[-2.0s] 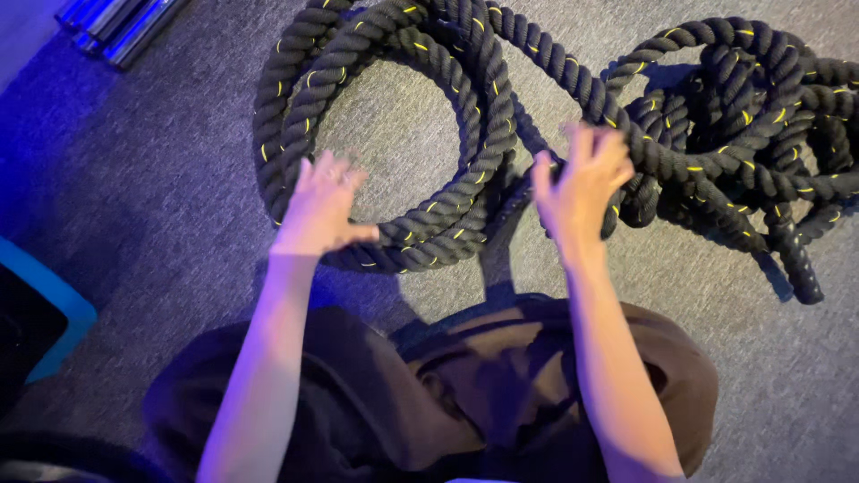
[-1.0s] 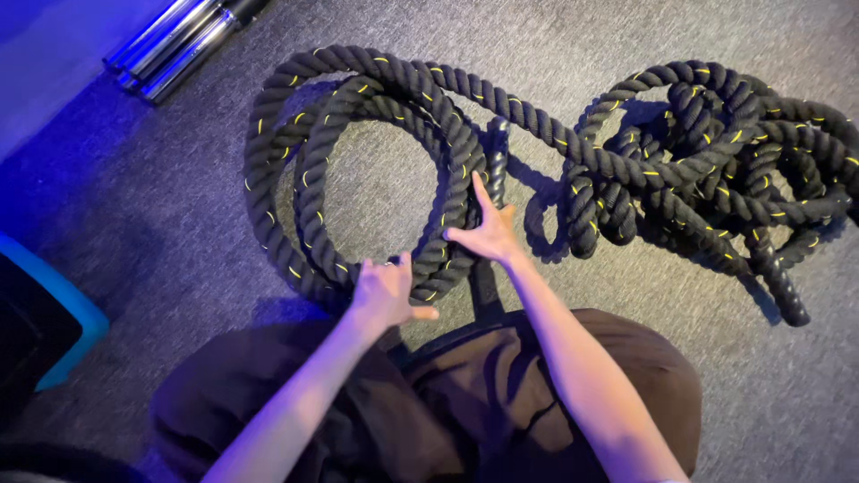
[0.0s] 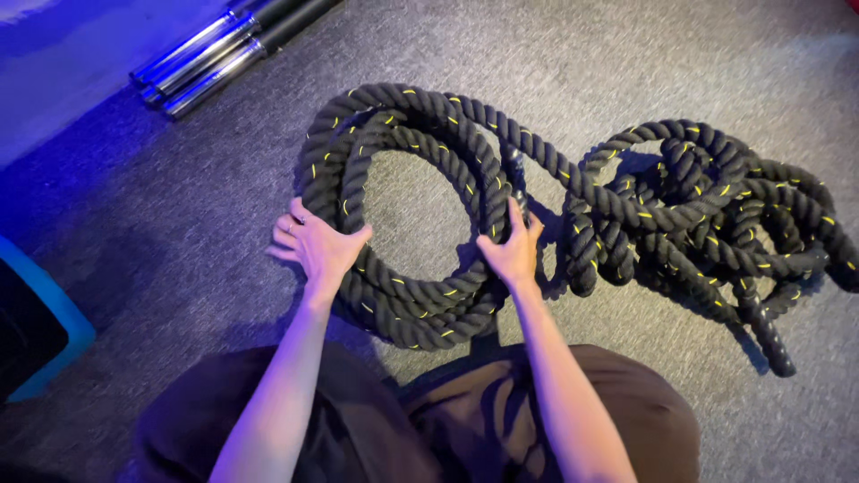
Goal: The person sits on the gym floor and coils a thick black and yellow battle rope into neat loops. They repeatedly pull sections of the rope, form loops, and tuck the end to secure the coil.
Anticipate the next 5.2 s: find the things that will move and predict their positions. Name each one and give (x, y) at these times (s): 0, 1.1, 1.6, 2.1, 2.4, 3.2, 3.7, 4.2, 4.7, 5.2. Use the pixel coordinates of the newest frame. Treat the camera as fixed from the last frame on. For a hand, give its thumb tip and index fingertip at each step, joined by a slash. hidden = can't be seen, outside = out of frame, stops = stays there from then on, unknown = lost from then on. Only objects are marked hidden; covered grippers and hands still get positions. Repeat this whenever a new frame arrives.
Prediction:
black and yellow battle rope: (490, 201) (496, 196) (499, 199) (509, 187) (512, 183) (506, 218) stops
left hand: (371, 228)/(294, 202) (392, 262)/(362, 211) (367, 205)/(291, 144) (350, 191)/(304, 148) (389, 264)/(393, 207) (371, 332)/(392, 282) (378, 325)/(397, 278) (402, 267)/(399, 254) (354, 215)/(359, 201) (349, 216)/(291, 183)
right hand: (478, 241)/(515, 201) (494, 241)/(529, 217) (457, 263)/(534, 233) (489, 237)/(534, 193) (456, 251)/(473, 212) (417, 351)/(411, 292) (415, 339)/(410, 287) (417, 333)/(409, 280) (396, 334)/(371, 270) (405, 312)/(376, 272)

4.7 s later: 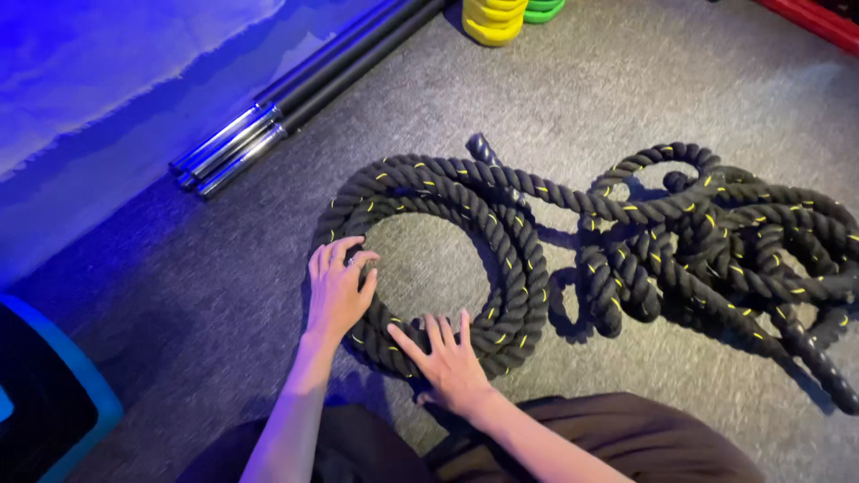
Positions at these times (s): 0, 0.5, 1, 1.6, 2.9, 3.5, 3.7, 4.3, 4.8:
black and yellow battle rope: (521, 262) (518, 262) (530, 261) (524, 257) (530, 243) (526, 238) (529, 232) (526, 228) (530, 241)
left hand: (373, 273)/(377, 260) (368, 275)/(313, 248) (372, 300)/(317, 287) (308, 232)/(327, 248) (366, 224)/(342, 197) (452, 178)/(414, 156) (441, 185)/(410, 162) (368, 242)/(322, 213) (394, 386)/(431, 299)
right hand: (422, 392)/(392, 326) (429, 367)/(397, 328) (455, 387)/(411, 336) (447, 393)/(410, 326) (484, 287)/(485, 269) (468, 190)/(458, 207) (440, 173)/(438, 189) (517, 249)/(560, 230) (511, 263)/(538, 255)

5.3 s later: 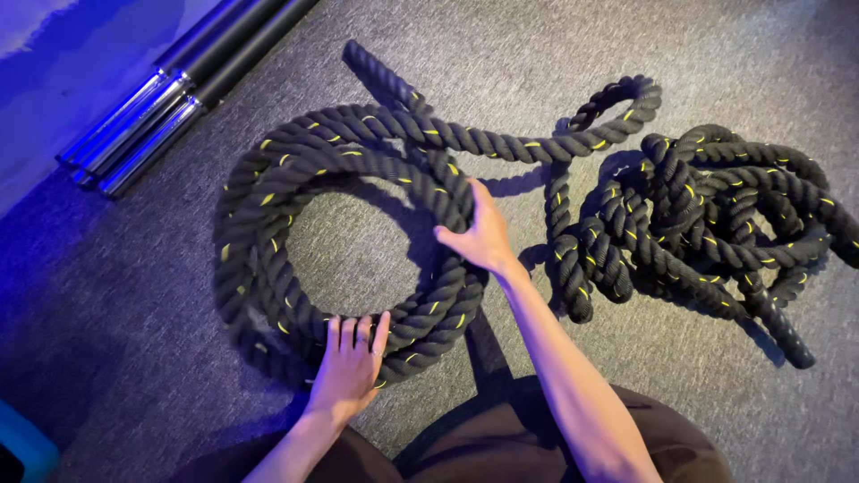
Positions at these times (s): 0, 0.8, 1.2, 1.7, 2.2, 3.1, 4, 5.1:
black and yellow battle rope: (447, 201) (456, 240) (463, 240) (465, 245) (471, 260) (463, 252) (464, 257) (464, 266)
left hand: (387, 392)/(386, 313) (389, 367)/(381, 307) (445, 388)/(438, 336) (558, 263)/(571, 279) (551, 365)/(502, 357) (396, 331)/(417, 353) (505, 450)/(452, 396) (412, 410)/(418, 380)
right hand: (439, 229)/(459, 180) (543, 303)/(613, 261) (573, 297)/(591, 286) (709, 389)/(720, 373) (699, 320)/(723, 292) (575, 255)/(590, 255) (561, 229)/(565, 232) (603, 336)/(597, 330)

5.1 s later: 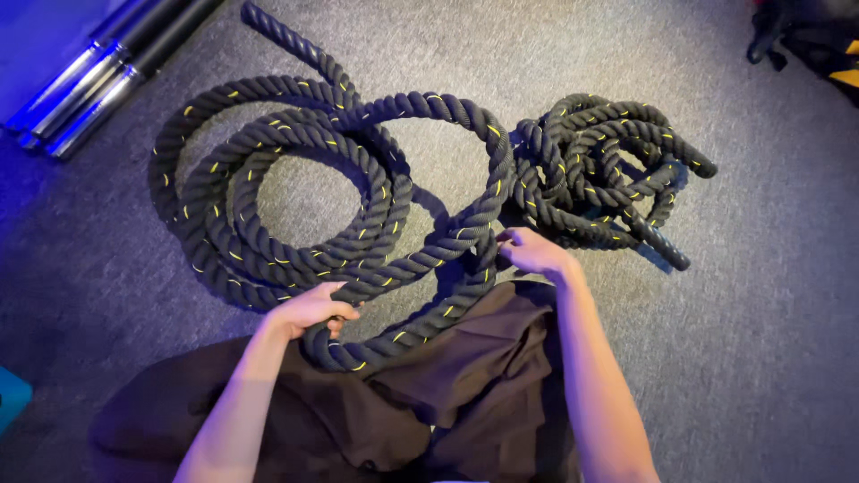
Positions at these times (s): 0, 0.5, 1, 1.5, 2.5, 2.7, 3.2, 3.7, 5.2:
black and yellow battle rope: (389, 195) (387, 191) (388, 199) (382, 198) (404, 195) (419, 198) (477, 188) (467, 192) (416, 171)
left hand: (357, 318)/(362, 299) (372, 308)/(369, 302) (402, 284)/(392, 291) (449, 232)/(431, 238) (282, 283)/(272, 253) (319, 320)/(331, 237) (419, 254)/(424, 245) (519, 141)/(509, 154) (470, 200)/(446, 189)
right hand: (503, 238)/(502, 239) (505, 203)/(503, 226) (732, 273)/(744, 297) outside (511, 240)/(551, 199) (530, 225)/(557, 196) (762, 176)/(794, 168) outside (529, 206)/(538, 186)

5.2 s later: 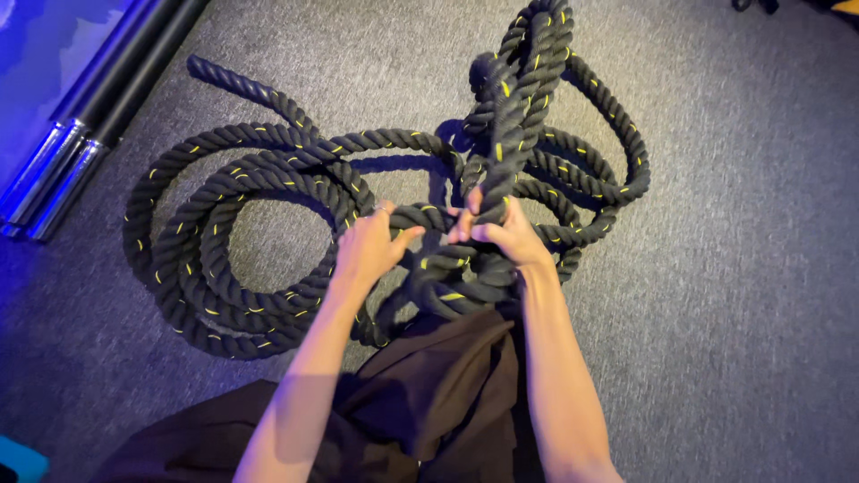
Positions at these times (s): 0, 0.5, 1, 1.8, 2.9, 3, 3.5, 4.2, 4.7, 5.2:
black and yellow battle rope: (352, 215) (343, 222) (340, 201) (348, 223) (339, 222) (341, 223) (338, 230) (322, 245) (292, 243) (323, 210)
left hand: (418, 231)/(395, 220) (417, 237)/(403, 205) (410, 233)/(394, 237) (313, 285)/(317, 285) (409, 429)/(413, 369) (389, 413)/(394, 392) (311, 454)/(284, 441) outside outside (138, 199)/(107, 191)
right hand: (465, 238)/(472, 216) (463, 201)/(477, 177) (578, 215)/(568, 182) (486, 222)/(532, 205) (467, 151)/(482, 141) (470, 160)/(484, 147) (471, 215)/(479, 200) (515, 287)/(474, 301) (377, 218)/(377, 185) (349, 199)/(359, 175)

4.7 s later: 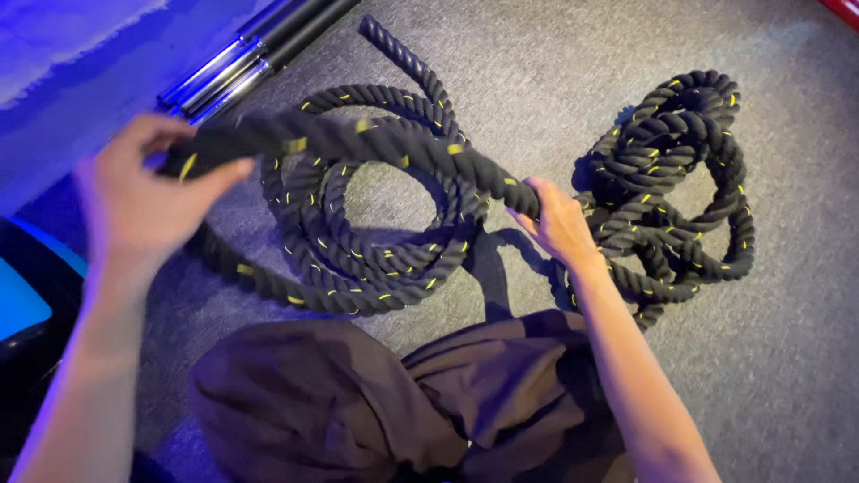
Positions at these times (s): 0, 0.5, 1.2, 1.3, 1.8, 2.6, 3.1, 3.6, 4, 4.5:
black and yellow battle rope: (459, 208) (456, 189) (467, 195) (474, 197) (489, 194) (484, 180) (482, 183) (489, 174) (490, 220) (487, 224)
left hand: (247, 170)/(199, 132) (308, 126)/(288, 111) (301, 172)/(287, 169) (306, 184)/(297, 187) (339, 214)/(315, 209) (432, 100)/(448, 80) (376, 112)/(369, 118) (332, 202)/(316, 206) (335, 248)/(292, 237) (316, 248)/(305, 236)
right hand: (515, 213)/(528, 183) (479, 188)/(493, 169) (460, 219)/(489, 215) (469, 214)/(495, 215) (474, 224)/(515, 214) (458, 202)/(493, 171) (466, 184)/(500, 163) (465, 183)/(495, 159) (393, 250)/(414, 260) (332, 242)/(346, 249)

